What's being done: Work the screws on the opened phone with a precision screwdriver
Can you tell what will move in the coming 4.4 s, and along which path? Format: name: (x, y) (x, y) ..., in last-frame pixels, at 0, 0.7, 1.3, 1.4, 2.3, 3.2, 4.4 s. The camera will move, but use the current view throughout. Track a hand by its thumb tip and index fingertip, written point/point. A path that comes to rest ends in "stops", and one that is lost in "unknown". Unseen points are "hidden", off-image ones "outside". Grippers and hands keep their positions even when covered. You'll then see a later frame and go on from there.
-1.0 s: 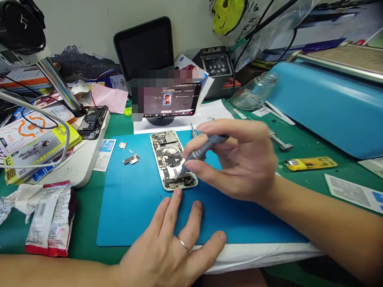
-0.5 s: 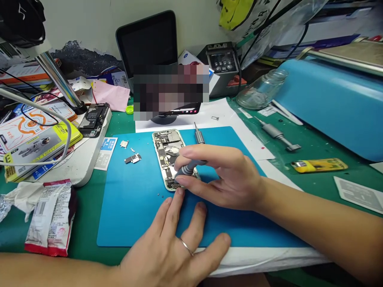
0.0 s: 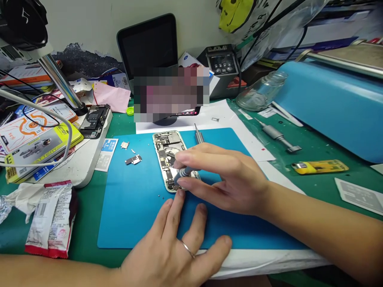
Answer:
right hand: (181, 179)/(174, 168) (181, 184)/(172, 168) (178, 182)/(171, 165) (180, 180)/(171, 163) (180, 181)/(172, 163) (178, 182)/(172, 166) (180, 177)/(186, 144)

